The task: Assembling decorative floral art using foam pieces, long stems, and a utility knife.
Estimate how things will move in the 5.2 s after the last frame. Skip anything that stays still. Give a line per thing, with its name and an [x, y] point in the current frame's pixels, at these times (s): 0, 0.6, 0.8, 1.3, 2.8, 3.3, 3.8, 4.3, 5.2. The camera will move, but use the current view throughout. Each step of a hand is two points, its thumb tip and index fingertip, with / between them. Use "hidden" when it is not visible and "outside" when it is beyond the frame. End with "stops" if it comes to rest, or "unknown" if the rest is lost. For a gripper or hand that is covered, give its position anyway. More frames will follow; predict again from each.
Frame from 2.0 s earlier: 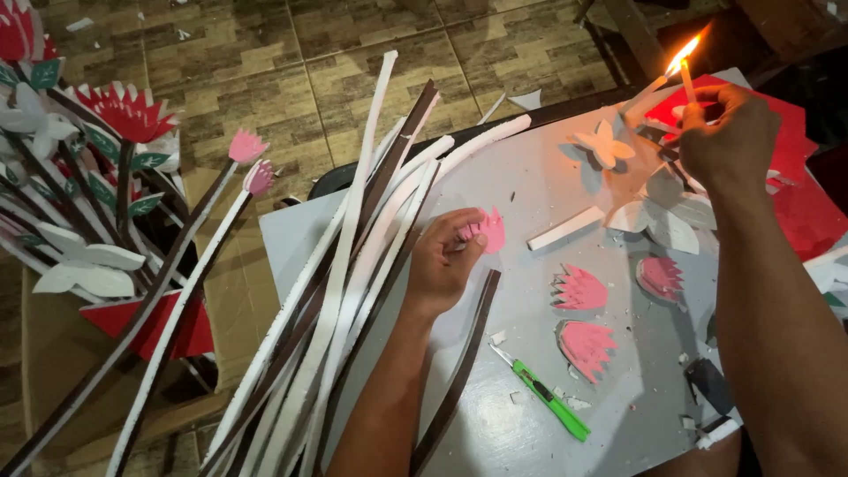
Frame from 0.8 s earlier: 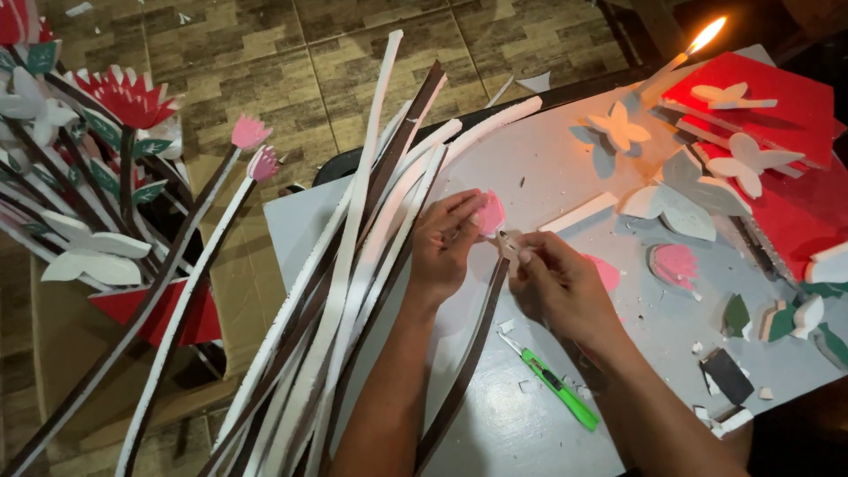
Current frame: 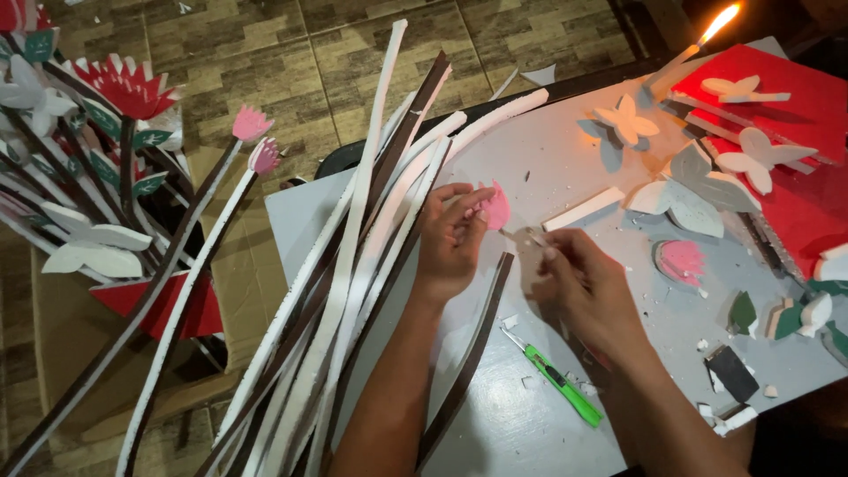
translucent glue stick: [519, 240] [559, 257] [569, 259] [570, 289] [578, 316] [582, 315] [580, 318] [581, 326] [506, 292]
brown and white foam stem: [469, 363] [469, 363] [464, 387] [481, 393] [486, 404] [489, 408] [487, 406] [483, 406] [475, 392]
left hand: [483, 212]/[490, 188] [512, 236]/[498, 235] [519, 281]/[499, 279] [534, 329]/[530, 302] [529, 347]/[534, 318] [532, 355]/[539, 337] [529, 355]/[535, 331] [525, 356]/[530, 324] [496, 332]/[496, 307]
right hand: [546, 256]/[534, 245] [561, 284]/[554, 275] [574, 279]/[571, 268] [578, 303]/[562, 290] [580, 333]/[574, 304] [583, 331]/[578, 309] [584, 337]/[584, 315] [598, 349]/[590, 317] [500, 235]/[504, 189]

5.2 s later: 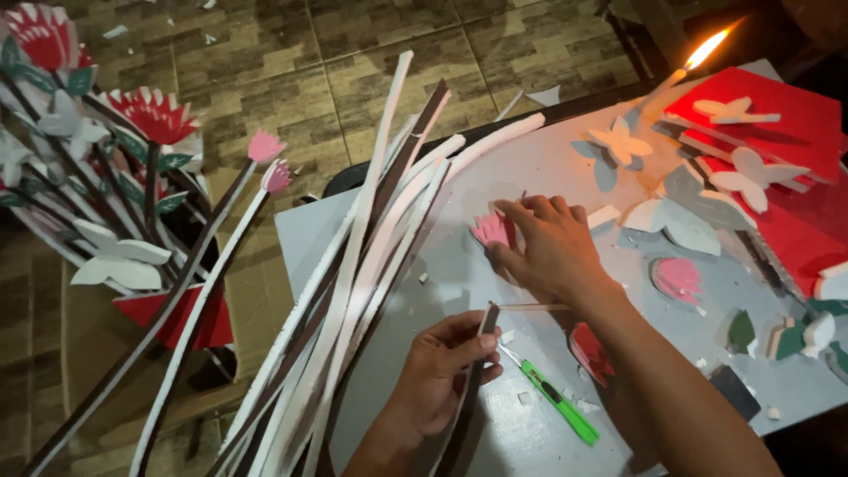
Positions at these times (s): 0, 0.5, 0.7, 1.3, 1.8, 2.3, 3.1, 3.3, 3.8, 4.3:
pink foam flower head: [490, 231] [519, 266] [514, 281] [524, 290] [528, 288] [530, 286] stops
brown and white foam stem: [468, 401] [472, 408] [476, 411] [477, 412] [480, 411] [481, 411] [483, 410] [485, 410] [487, 406] [489, 405]
left hand: [489, 343]/[490, 319] [498, 359]/[503, 333] [503, 363]/[509, 338] [502, 357]/[509, 333] [505, 357]/[506, 333] [505, 355]/[508, 333] [509, 352]/[512, 332] [512, 352]/[515, 332] stops
right hand: [494, 250]/[499, 206] [534, 278]/[524, 241] [530, 291]/[517, 258] [535, 306]/[530, 267] [535, 309]/[538, 267] [536, 309]/[541, 267] [538, 310]/[543, 268] [540, 311]/[545, 267] [544, 305]/[553, 250] [548, 306]/[558, 247]

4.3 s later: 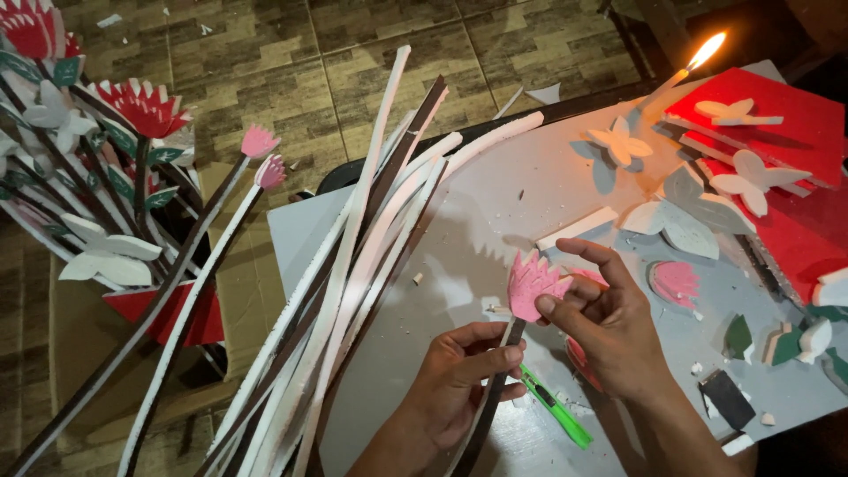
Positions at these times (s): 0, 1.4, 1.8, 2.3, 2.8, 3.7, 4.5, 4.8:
pink foam flower head: [535, 286] [441, 241] [243, 127] [231, 188] [243, 179] [235, 181] stops
brown and white foam stem: [486, 409] [371, 408] [173, 306] [106, 374] [151, 363] [143, 365] stops
bunch of long foam strips: [347, 281] [347, 281] [347, 281] [347, 281] [347, 281] [343, 263] stops
left hand: [514, 353]/[520, 334] [411, 329]/[416, 301] [219, 177]/[220, 172] [215, 224]/[210, 220] [227, 216]/[220, 211] [335, 278]/[314, 251] [337, 263]/[337, 258] [331, 274]/[334, 265]
right hand: [548, 309]/[560, 248] [623, 285]/[625, 239] [639, 299]/[644, 262] [676, 332]/[691, 296] [676, 338]/[695, 299] [625, 344]/[645, 304] [585, 377]/[595, 336] [578, 375]/[584, 335]

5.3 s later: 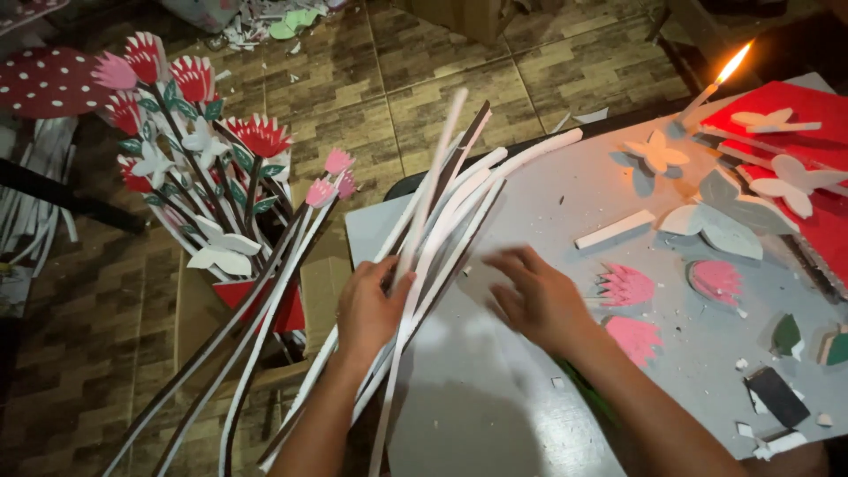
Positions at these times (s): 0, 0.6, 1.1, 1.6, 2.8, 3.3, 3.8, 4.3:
pink foam flower head: [319, 193] [319, 193] [319, 193] [319, 193] [338, 204] [346, 214] [336, 217] [336, 217]
brown and white foam stem: [240, 344] [240, 344] [240, 344] [240, 344] [255, 358] [250, 357] [241, 359] [241, 359]
brown and white foam stem: [441, 276] [502, 254] [518, 225] [523, 229] [554, 246] [548, 261] [510, 282] [514, 364]
bunch of long foam strips: [405, 272] [406, 271] [399, 279] [384, 292] stops
left hand: [414, 278]/[396, 265] [432, 292]/[405, 266] [429, 299]/[400, 254] [327, 255]/[323, 242] [312, 284]/[302, 272] [306, 291]/[293, 278] [380, 281]/[377, 267] [473, 354]/[492, 317]
right hand: [495, 291]/[488, 262] [549, 217]/[542, 195] [629, 88]/[627, 69] [575, 385]/[567, 353] [558, 411]/[555, 389] [542, 402]/[538, 385] [493, 405]/[504, 403] [548, 401]/[533, 368]

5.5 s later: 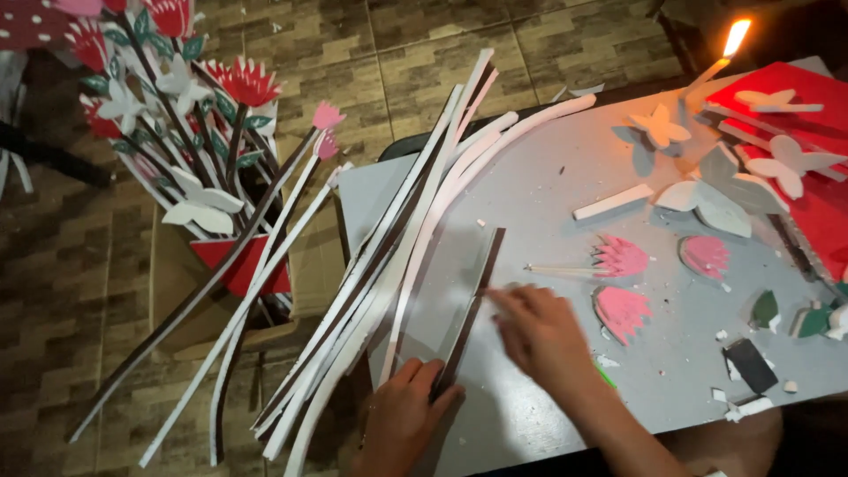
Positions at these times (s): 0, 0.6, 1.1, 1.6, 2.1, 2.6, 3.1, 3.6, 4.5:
brown and white foam stem: [462, 335] [464, 331] [461, 338] [458, 343] [471, 329] [465, 359] [473, 358] [485, 356] [487, 360]
green utility knife: [604, 376] [604, 376] [604, 376] [604, 376] [572, 355] [547, 318] [525, 292] [522, 278] [512, 276]
left hand: [457, 393]/[442, 375] [457, 395]/[443, 375] [456, 395]/[441, 372] [444, 406]/[432, 382] [484, 348]/[466, 313] [487, 288]/[488, 271] [500, 271]/[502, 249] [502, 249]/[506, 232] [504, 250]/[510, 227]
right hand: [500, 323]/[486, 292] [505, 296]/[485, 257] [471, 302]/[470, 290] [555, 391]/[538, 382] [567, 378]/[577, 344] [548, 353]/[553, 333] [516, 316]/[532, 281] [516, 294]/[528, 257] [508, 293]/[518, 251]

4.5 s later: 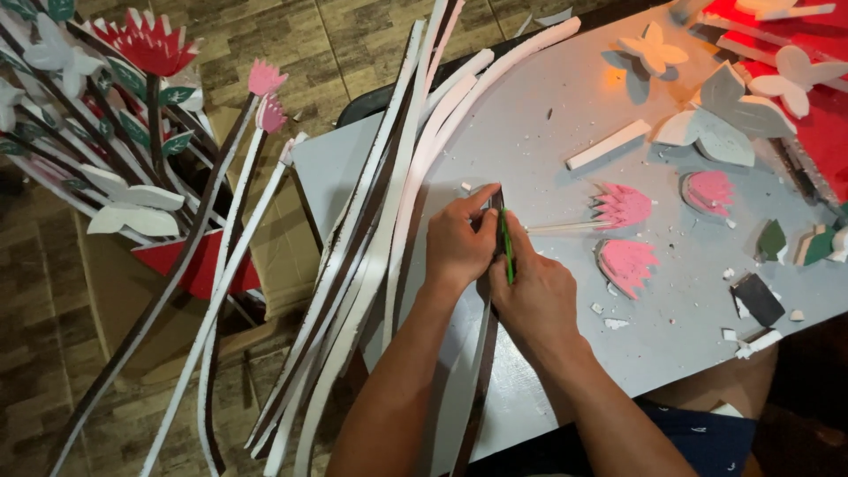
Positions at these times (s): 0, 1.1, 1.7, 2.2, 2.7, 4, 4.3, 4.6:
brown and white foam stem: [486, 335] [488, 336] [489, 335] [490, 337] [489, 336] [488, 216] [485, 264] [486, 276]
green utility knife: [506, 245] [508, 244] [507, 243] [510, 243] [516, 270] [537, 361] stops
left hand: [494, 214]/[498, 187] [494, 213]/[499, 188] [494, 215]/[497, 190] [495, 215]/[498, 190] [492, 210]/[497, 186] [496, 225]/[486, 221] [493, 266]/[474, 271] [492, 278]/[480, 273]
right hand: [502, 263]/[509, 215] [508, 264]/[509, 215] [504, 256]/[505, 212] [506, 255]/[506, 213] [509, 279]/[506, 236] [582, 318]/[579, 280] [664, 252]/[662, 223] [651, 253]/[658, 221]

